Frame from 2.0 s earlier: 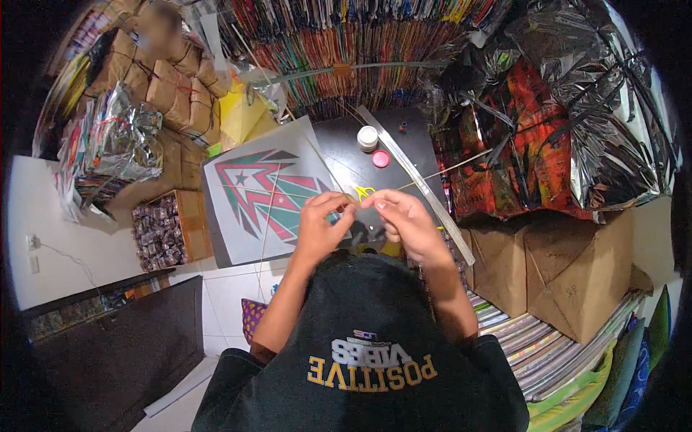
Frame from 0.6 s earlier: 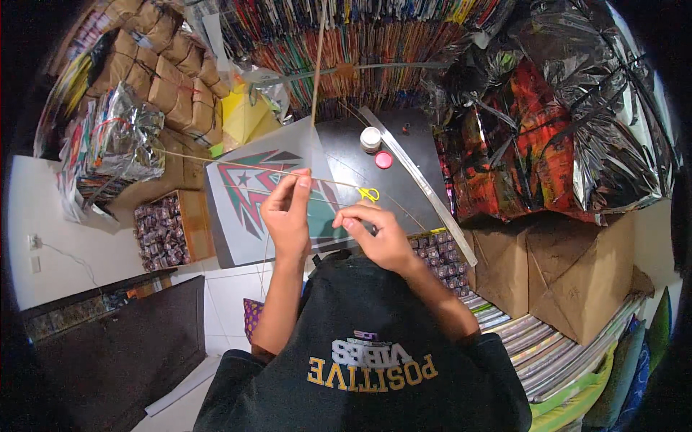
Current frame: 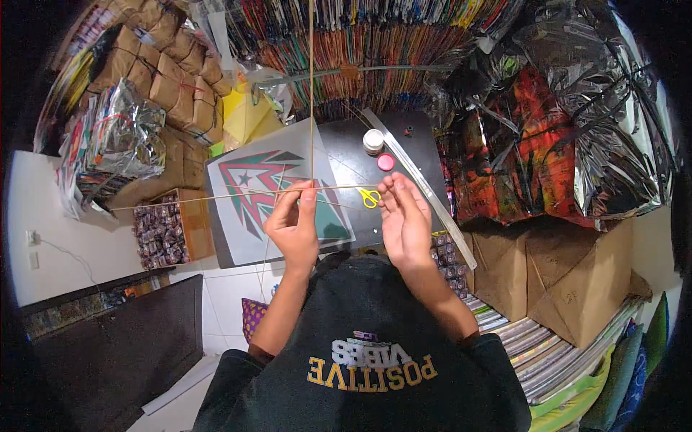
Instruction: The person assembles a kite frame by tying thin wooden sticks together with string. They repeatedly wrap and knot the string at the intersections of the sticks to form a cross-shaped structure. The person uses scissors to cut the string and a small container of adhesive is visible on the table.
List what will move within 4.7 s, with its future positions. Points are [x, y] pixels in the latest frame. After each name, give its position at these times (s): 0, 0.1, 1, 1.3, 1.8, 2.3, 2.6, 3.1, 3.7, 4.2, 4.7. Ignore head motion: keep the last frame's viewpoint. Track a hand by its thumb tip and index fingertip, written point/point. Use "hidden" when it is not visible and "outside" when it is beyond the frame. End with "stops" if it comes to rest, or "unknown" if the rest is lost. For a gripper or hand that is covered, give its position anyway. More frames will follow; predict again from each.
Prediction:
crossed wooden stick kite frame: [313, 188] [310, 186] [324, 186] [325, 184] [325, 182] [320, 180] [320, 181] [315, 172] [347, 191] [375, 222] [362, 214]
left hand: [309, 191]/[308, 184] [307, 189]/[308, 182] [319, 189]/[322, 184] [321, 186]/[324, 183] [320, 186]/[323, 181] [314, 183]/[318, 176] [313, 183]/[318, 176] [310, 175]/[317, 168] [341, 193]/[346, 190] [369, 224]/[372, 222] [361, 212]/[364, 212]
right hand: [400, 185]/[392, 178] [392, 190]/[386, 186] [414, 189]/[408, 195] [416, 190]/[408, 195] [399, 196]/[393, 202] [406, 189]/[400, 192] [390, 193]/[386, 189] [377, 201]/[371, 206] [375, 197]/[370, 198] [378, 190]/[379, 188] [383, 235]/[373, 218]

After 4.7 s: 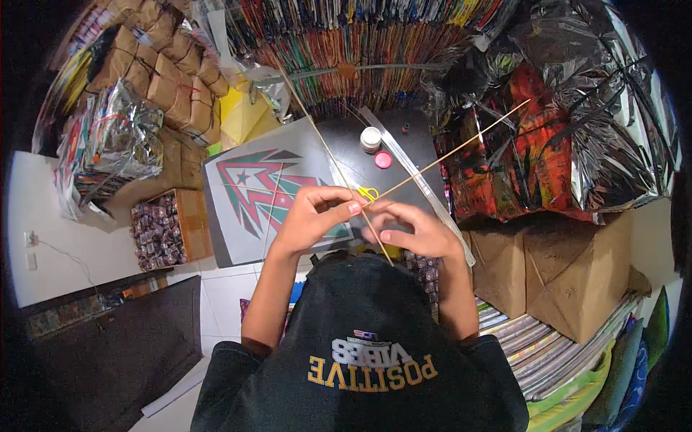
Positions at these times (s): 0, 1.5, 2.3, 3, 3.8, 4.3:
crossed wooden stick kite frame: [361, 208] [375, 210] [353, 179] [352, 192] [360, 188] [371, 171]
left hand: [360, 206]/[363, 207] [369, 205]/[372, 203] [347, 179]/[350, 174] [345, 191]/[349, 185] [352, 190]/[356, 183] [364, 175]/[367, 167]
right hand: [382, 230]/[372, 213] [385, 189]/[384, 188] [357, 224]/[341, 219] [384, 205]/[366, 198] [367, 204]/[365, 174] [386, 181]/[375, 175]

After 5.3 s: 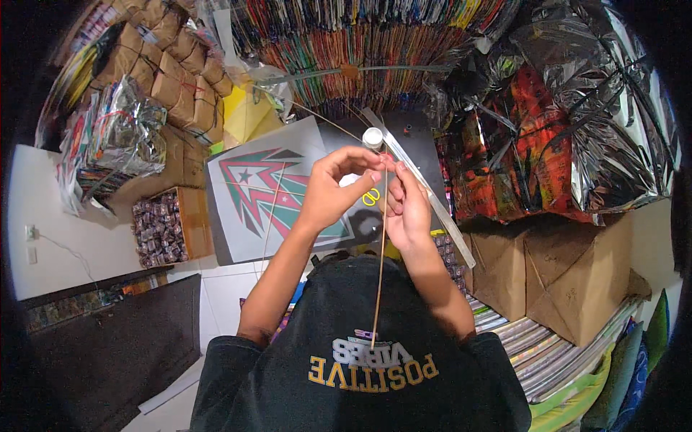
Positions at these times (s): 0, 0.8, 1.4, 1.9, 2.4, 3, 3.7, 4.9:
crossed wooden stick kite frame: [386, 164] [385, 162] [383, 157] [385, 159] [383, 167] [400, 196] [389, 197] [374, 208]
left hand: [378, 174]/[379, 161] [374, 171]/[377, 157] [377, 165]/[380, 154] [378, 166]/[380, 156] [379, 170]/[383, 162] [392, 201]/[398, 182] [377, 199]/[381, 183] [363, 218]/[368, 203]
right hand: [405, 164]/[384, 163] [403, 164]/[386, 160] [397, 167]/[384, 160] [397, 171]/[384, 163] [391, 179]/[387, 166] [404, 186]/[401, 174] [394, 210]/[388, 193] [386, 200]/[380, 185]

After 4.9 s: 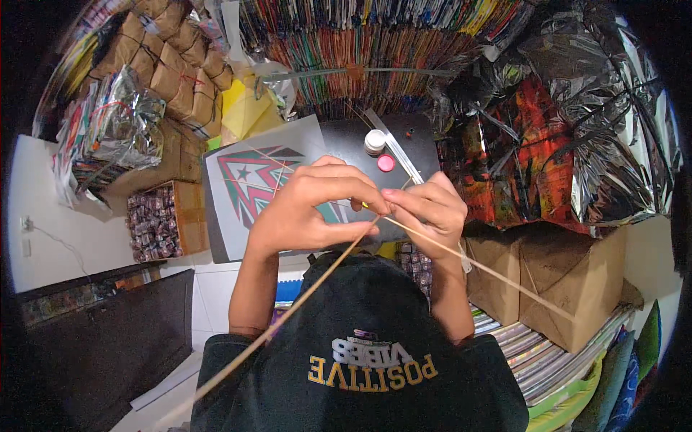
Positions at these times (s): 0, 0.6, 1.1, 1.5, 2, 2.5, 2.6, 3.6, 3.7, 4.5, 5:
crossed wooden stick kite frame: [381, 215] [333, 164] [339, 173] [322, 154] [339, 162] [325, 146] [316, 143] [366, 177] [370, 184] [366, 197] [366, 202]
left hand: [371, 225]/[377, 210] [324, 163]/[334, 161] [328, 171]/[338, 167] [314, 155]/[323, 149] [328, 158]/[339, 156] [310, 146]/[324, 140] [300, 144]/[316, 138] [357, 173]/[365, 169] [361, 179]/[369, 177] [358, 190]/[363, 192] [373, 207]/[364, 196]
right hand: [392, 206]/[387, 192] [397, 191]/[390, 181] [439, 170]/[433, 157] [387, 209]/[411, 188] [412, 188]/[428, 160] [374, 199]/[365, 197] [374, 193]/[368, 196] [383, 195]/[377, 193] [383, 193]/[378, 190] [413, 188]/[392, 199] [372, 209]/[373, 198]

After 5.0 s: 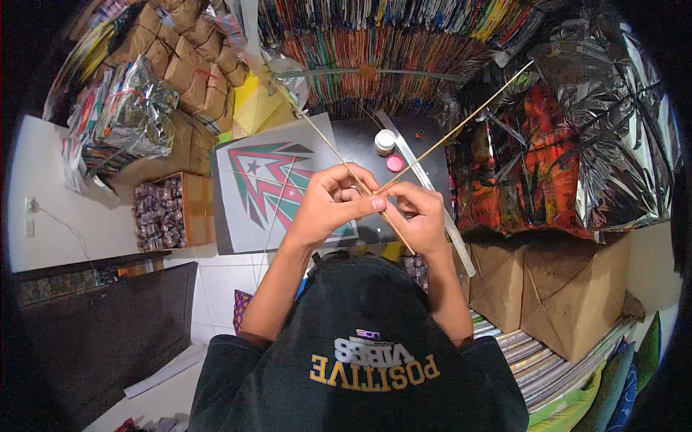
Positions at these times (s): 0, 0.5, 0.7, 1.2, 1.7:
crossed wooden stick kite frame: [374, 195] [379, 206] [380, 205] [354, 183] [363, 187]
left hand: [381, 200]/[373, 189] [385, 210]/[379, 203] [384, 209]/[378, 203] [358, 182]/[359, 173] [362, 181]/[367, 176]
right hand: [380, 203]/[381, 192] [380, 216]/[389, 220] [381, 214]/[401, 223] [403, 205]/[393, 206] [399, 224]/[396, 225]

